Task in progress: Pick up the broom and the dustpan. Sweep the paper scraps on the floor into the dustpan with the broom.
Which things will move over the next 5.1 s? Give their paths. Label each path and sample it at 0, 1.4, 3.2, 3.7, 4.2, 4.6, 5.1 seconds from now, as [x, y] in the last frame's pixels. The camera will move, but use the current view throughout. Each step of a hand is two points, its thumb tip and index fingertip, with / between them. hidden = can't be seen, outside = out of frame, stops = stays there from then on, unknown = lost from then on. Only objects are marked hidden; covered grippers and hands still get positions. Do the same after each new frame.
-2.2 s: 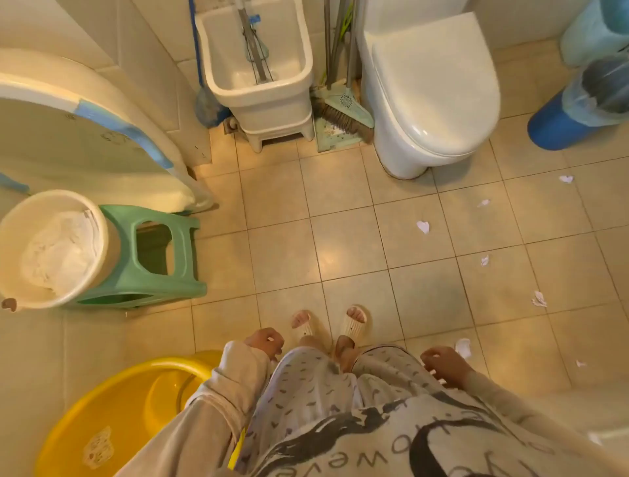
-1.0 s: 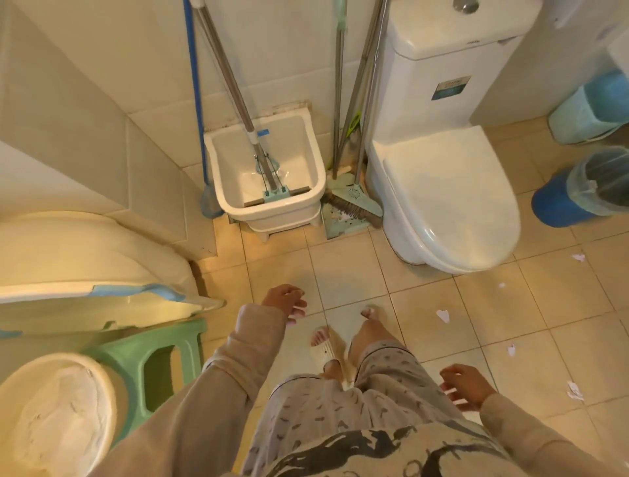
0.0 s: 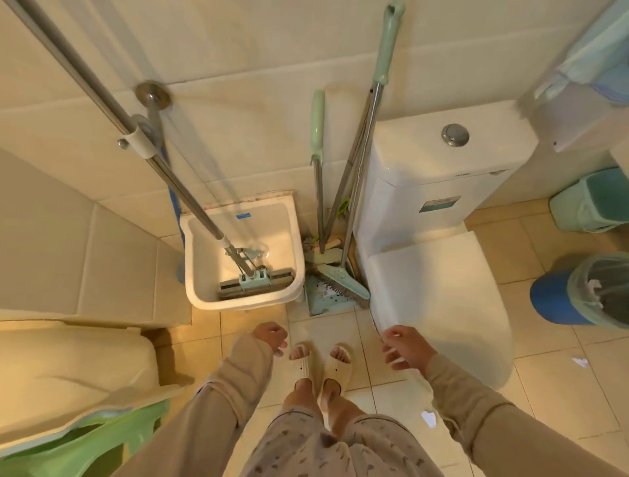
green broom with metal pole: [342, 279] [342, 279] [336, 330] [335, 418] [341, 464] [382, 456] [458, 475]
green long-handled dustpan: [328, 294] [328, 294] [277, 329] outside outside outside outside
left hand: [283, 333]/[286, 335] [314, 140]/[320, 130] [317, 306]/[326, 295] [330, 438]/[345, 401] outside outside outside/[425, 470]
right hand: [385, 335]/[380, 340] [383, 104]/[361, 112] [309, 382]/[306, 387] outside outside outside outside

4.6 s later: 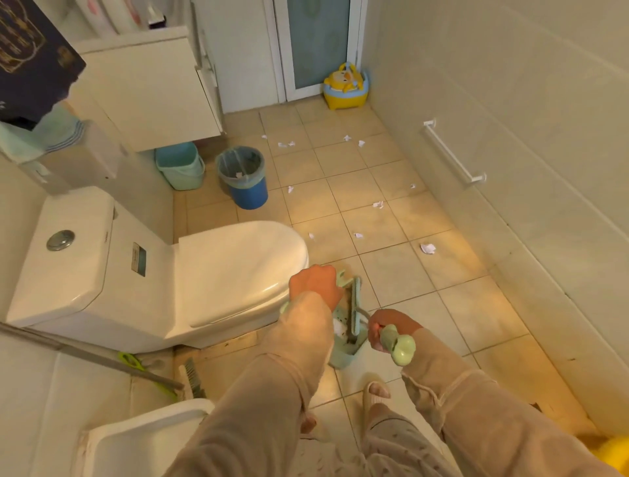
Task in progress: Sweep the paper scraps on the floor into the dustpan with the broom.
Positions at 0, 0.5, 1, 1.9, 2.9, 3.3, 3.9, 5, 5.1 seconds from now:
green broom with metal pole: [355, 309] [367, 242] [363, 261] [368, 285] [455, 241] [489, 208] [465, 209] [425, 188] [422, 180]
green long-handled dustpan: [346, 334] [348, 289] [346, 291] [343, 307] [416, 261] [437, 227] [430, 211] [416, 203] [418, 200]
white paper scrap: [337, 280] [337, 280] [337, 280] [325, 300] [380, 278] [387, 263] [387, 261] hidden hidden
large crumpled white paper scrap: [428, 248] [428, 248] [428, 248] [428, 248] [428, 248] [428, 248] [449, 190] [412, 185] [412, 183]
left hand: [336, 281]/[324, 278] [323, 263]/[305, 267] [322, 260]/[305, 265] [324, 268]/[309, 271] [399, 226]/[380, 226] [426, 186]/[412, 187] [421, 171]/[406, 173] [392, 177]/[375, 184] [389, 173]/[373, 183]
right hand: [376, 326]/[377, 325] [400, 288]/[402, 287] [419, 314]/[421, 314] [397, 339]/[399, 344] [468, 287]/[473, 284] [503, 249]/[505, 243] [478, 252]/[482, 244] [488, 205]/[501, 191] [488, 195]/[499, 181]

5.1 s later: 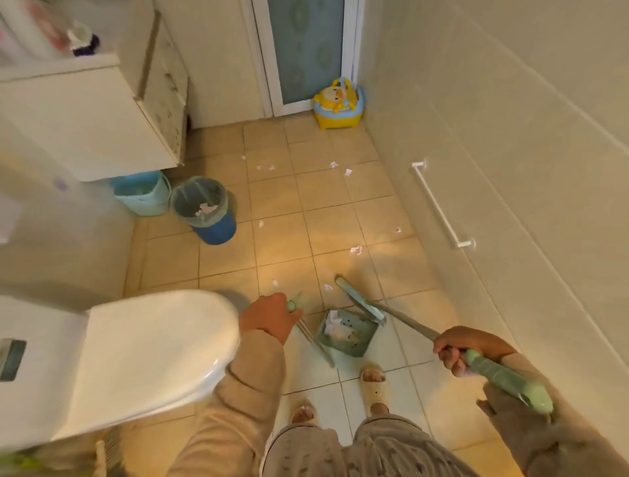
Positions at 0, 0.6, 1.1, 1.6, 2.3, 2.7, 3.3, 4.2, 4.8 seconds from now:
green broom with metal pole: [360, 299] [379, 255] [368, 263] [345, 306] [308, 249] [293, 219] [307, 261] [369, 195] [400, 186]
green long-handled dustpan: [347, 333] [348, 313] [342, 309] [332, 322] [315, 298] [306, 274] [303, 277] [345, 245] [367, 214]
left hand: [302, 305]/[283, 310] [313, 306]/[291, 311] [302, 303]/[279, 312] [296, 303]/[273, 312] [266, 299]/[247, 318] [269, 277]/[258, 296] [257, 273]/[246, 292] [318, 227]/[299, 237] [336, 199]/[317, 205]
right hand: [436, 355]/[449, 348] [427, 285]/[433, 282] [420, 288]/[423, 281] [439, 316]/[442, 305] [376, 246]/[377, 235] [337, 227]/[343, 225] [382, 241]/[385, 237] [428, 225]/[430, 216] [431, 218]/[438, 213]

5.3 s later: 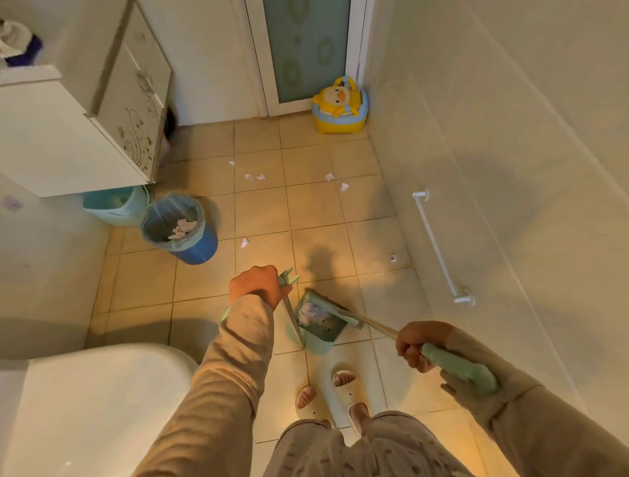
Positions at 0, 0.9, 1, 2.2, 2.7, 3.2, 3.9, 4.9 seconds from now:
green broom with metal pole: [333, 309] [408, 262] [419, 253] [386, 231] [372, 220] [284, 188] [243, 146] [248, 181]
green long-handled dustpan: [320, 322] [347, 285] [357, 272] [360, 238] [337, 234] [271, 223] [248, 202] [246, 201]
left hand: [289, 280]/[268, 281] [325, 243]/[305, 241] [334, 231]/[314, 230] [346, 199]/[328, 199] [298, 214]/[282, 220] [235, 228]/[222, 241] [206, 211]/[195, 228] [198, 207]/[190, 222]
right hand: [403, 350]/[408, 356] [444, 316]/[451, 317] [448, 301]/[457, 299] [448, 270]/[460, 258] [400, 259]/[404, 254] [333, 226]/[332, 222] [293, 157]/[293, 151] [316, 171]/[316, 155]

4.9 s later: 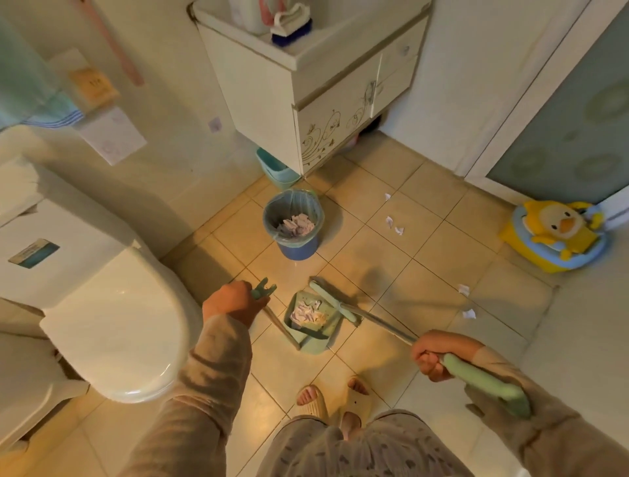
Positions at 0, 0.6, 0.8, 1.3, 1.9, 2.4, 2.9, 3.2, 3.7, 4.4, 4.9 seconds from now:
green broom with metal pole: [334, 301] [402, 313] [450, 319] [552, 311] [500, 301] [466, 291] [494, 290] [551, 283] [613, 283] [568, 285] [544, 272]
green long-handled dustpan: [313, 320] [348, 311] [383, 309] [451, 297] [455, 284] [444, 282] [449, 281] [492, 282] [539, 288] [531, 291] [499, 279]
white paper scrap: [469, 314] [469, 314] [469, 314] [469, 314] [440, 314] [451, 303] [462, 291] [462, 291] [462, 291] hidden hidden
left hand: [265, 291]/[250, 294] [320, 283]/[301, 282] [360, 271]/[338, 267] [442, 252]/[421, 243] [452, 236]/[433, 227] [450, 238]/[432, 228] [460, 235]/[441, 223] [495, 236]/[472, 224] [520, 247]/[491, 245] [521, 244]/[493, 238] [477, 240]/[450, 237]
right hand: [414, 358]/[424, 357] [441, 410]/[455, 409] [481, 412]/[492, 414] [559, 383]/[569, 381] [510, 389]/[509, 387] [482, 388]/[493, 384] [539, 406]/[570, 409] [608, 395]/outside outside outside [580, 336]/[597, 336]

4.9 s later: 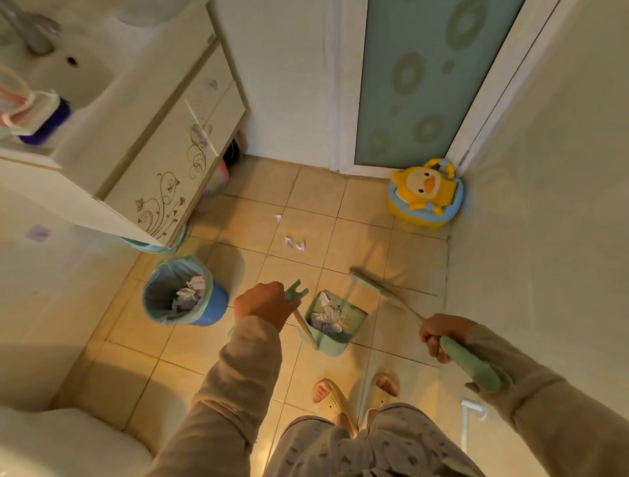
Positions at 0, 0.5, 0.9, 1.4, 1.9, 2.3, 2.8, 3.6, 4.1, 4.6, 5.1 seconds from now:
green broom with metal pole: [376, 287] [327, 274] [323, 218] [326, 167] [315, 213] [306, 197] [305, 150] [308, 123] [325, 154] [285, 141] [299, 173]
green long-handled dustpan: [334, 321] [301, 307] [292, 267] [319, 229] [311, 232] [306, 227] [308, 192] [323, 168] [329, 173] [322, 183] [316, 195]
white paper scrap: [289, 241] [289, 241] [289, 241] [289, 241] [288, 223] [274, 247] [274, 247] [274, 247] [274, 247] [274, 247] [281, 258]
white paper scrap: [278, 217] [278, 217] [278, 217] [278, 217] [278, 217] [278, 217] [283, 200] [299, 134] hidden hidden hidden
left hand: [298, 292]/[277, 296] [262, 283]/[244, 289] [252, 253]/[235, 260] [277, 234]/[263, 248] [270, 229]/[255, 244] [266, 217]/[249, 231] [272, 189]/[258, 205] [298, 179]/[294, 198] [295, 179]/[289, 197] [294, 196]/[292, 216] [287, 208]/[283, 228]
right hand: [425, 340]/[431, 340] [407, 314]/[410, 307] [386, 237]/[391, 235] [370, 170]/[374, 159] [394, 198]/[391, 193] [376, 177]/[378, 164] [362, 146]/[363, 134] [349, 116]/[349, 107] [365, 110]/[365, 97] [318, 124]/[316, 124] [344, 156]/[344, 151]

